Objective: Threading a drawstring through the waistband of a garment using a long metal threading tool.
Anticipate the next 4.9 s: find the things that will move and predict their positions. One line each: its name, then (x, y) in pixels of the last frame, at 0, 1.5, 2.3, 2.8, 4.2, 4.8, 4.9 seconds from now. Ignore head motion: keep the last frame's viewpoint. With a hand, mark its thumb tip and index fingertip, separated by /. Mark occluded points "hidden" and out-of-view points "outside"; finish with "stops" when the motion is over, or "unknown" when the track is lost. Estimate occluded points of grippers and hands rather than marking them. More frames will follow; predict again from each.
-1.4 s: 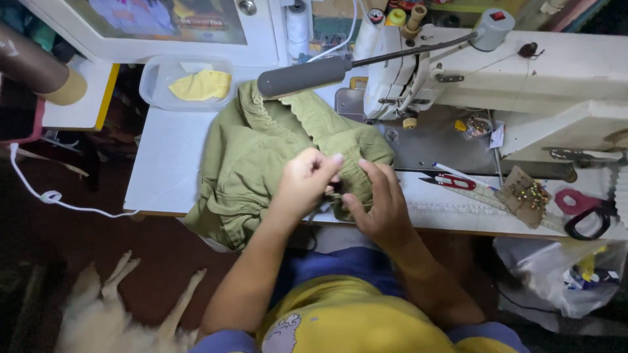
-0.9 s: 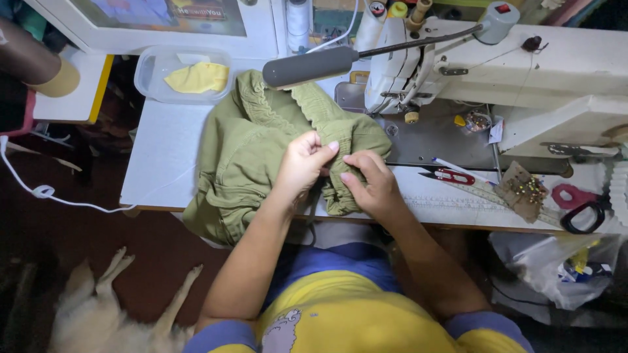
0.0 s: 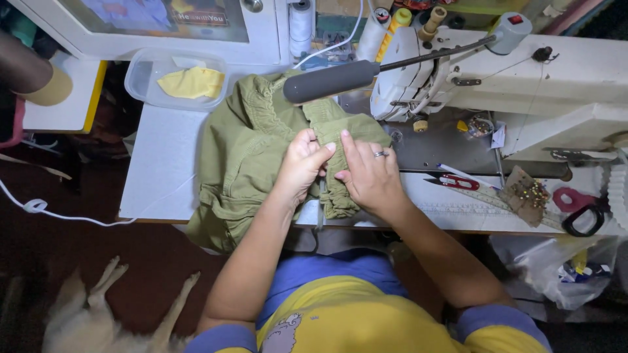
left hand: (336, 144)/(326, 142) (326, 151)/(322, 160) (317, 146)/(319, 149) (318, 143)/(322, 137) (322, 147)/(316, 155) (323, 147)/(323, 149) (322, 147)/(323, 148)
right hand: (335, 176)/(343, 132) (333, 175)/(339, 144) (326, 176)/(333, 143) (319, 176)/(328, 139) (320, 174)/(329, 148) stops

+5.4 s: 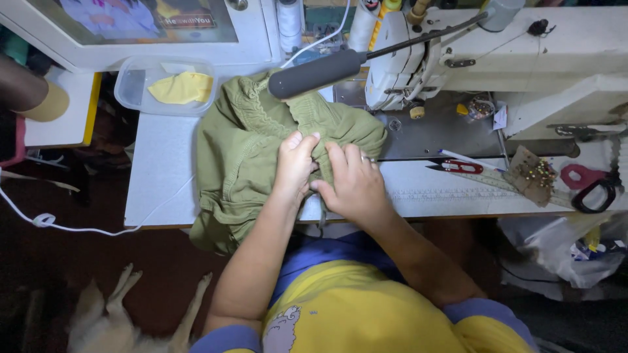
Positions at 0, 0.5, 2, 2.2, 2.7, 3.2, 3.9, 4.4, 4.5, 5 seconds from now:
olive green shorts: (272, 154) (268, 159) (259, 156) (258, 154) (257, 150) (264, 148) (267, 146) (274, 142) (275, 143) (278, 145)
left hand: (314, 138)/(314, 140) (315, 132)/(314, 126) (311, 137)/(316, 122) (310, 136)/(315, 122) (311, 138)/(317, 126) (314, 137)/(320, 125) (313, 134)/(314, 140) (320, 121)/(325, 121) (319, 130)/(320, 132) (332, 141)/(323, 146)
right hand: (315, 185)/(329, 145) (336, 198)/(336, 175) (268, 251)/(281, 245) (264, 256)/(278, 253) (263, 288)/(258, 273) (319, 232)/(312, 214) (323, 163)/(333, 133) (333, 169)/(338, 141) (337, 166)/(343, 137) (352, 168)/(347, 140)

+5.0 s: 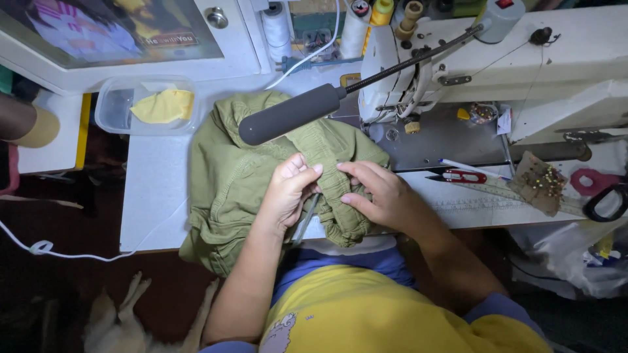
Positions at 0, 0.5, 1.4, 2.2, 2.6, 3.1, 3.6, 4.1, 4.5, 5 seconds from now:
left hand: (324, 166)/(314, 172) (323, 164)/(313, 175) (315, 157)/(317, 169) (323, 170)/(315, 163) (324, 162)/(316, 168) (330, 170)/(317, 173) (330, 158)/(320, 158) (330, 168)/(318, 166) stops
right hand: (344, 197)/(338, 167) (334, 194)/(328, 161) (332, 188)/(330, 165) (329, 188)/(330, 164) (333, 196)/(333, 163) (332, 191)/(334, 170) (335, 201)/(351, 175) (348, 180)/(341, 169) (345, 188)/(333, 157) (342, 188)/(335, 160)

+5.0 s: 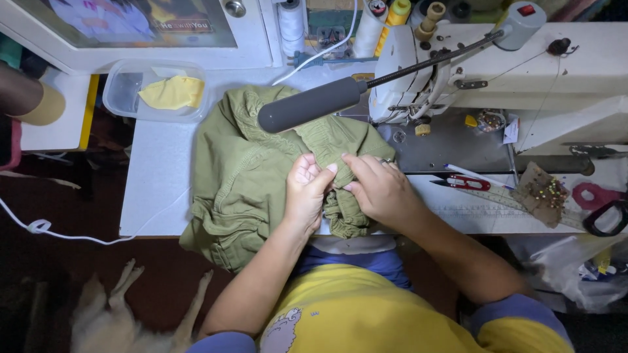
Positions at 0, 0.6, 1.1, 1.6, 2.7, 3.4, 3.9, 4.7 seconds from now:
left hand: (336, 165)/(325, 161) (335, 169)/(328, 162) (336, 170)/(325, 168) (327, 161)/(327, 174) (324, 167)/(321, 172) (327, 168)/(325, 165) (315, 167)/(317, 162) (315, 159)/(316, 158)
right hand: (347, 186)/(343, 157) (342, 191)/(341, 170) (344, 188)/(345, 170) (344, 188)/(339, 166) (340, 188)/(339, 165) (336, 189)/(331, 156) (335, 189)/(327, 154) (346, 181)/(356, 165)

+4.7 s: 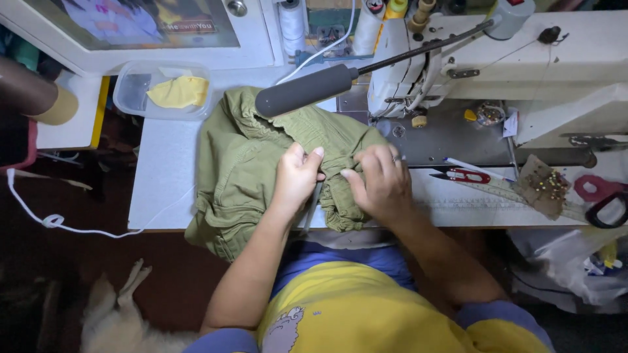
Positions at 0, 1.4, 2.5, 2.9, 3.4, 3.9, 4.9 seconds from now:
olive green shorts: (272, 165) (257, 154) (247, 155) (267, 154) (271, 151) (283, 156) (305, 147)
left hand: (316, 153)/(317, 152) (326, 88)/(328, 92) (321, 97)/(312, 82) (354, 168)/(333, 157) (349, 217)/(329, 208) (293, 182)/(270, 166) (255, 86)/(249, 68)
right hand: (345, 172)/(355, 157) (343, 162)/(346, 120) (311, 121)/(326, 111) (325, 89)/(323, 72) (338, 19)/(348, 28) (319, 97)/(314, 87) (338, 157)/(347, 144)

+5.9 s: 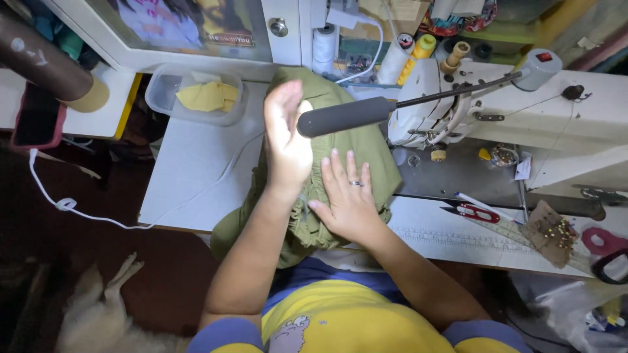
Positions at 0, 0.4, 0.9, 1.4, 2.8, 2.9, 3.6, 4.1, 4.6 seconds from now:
left hand: (305, 104)/(293, 83) (265, 173)/(263, 146) (335, 170)/(304, 148) (333, 165)/(322, 148) (328, 150)/(321, 149) (322, 150)/(317, 150) (318, 138)/(322, 141) (312, 138)/(313, 145) (320, 145)/(320, 147)
right hand: (311, 203)/(323, 160) (311, 196)/(320, 156) (353, 189)/(353, 158) (382, 179)/(377, 168) (320, 167)/(330, 144) stops

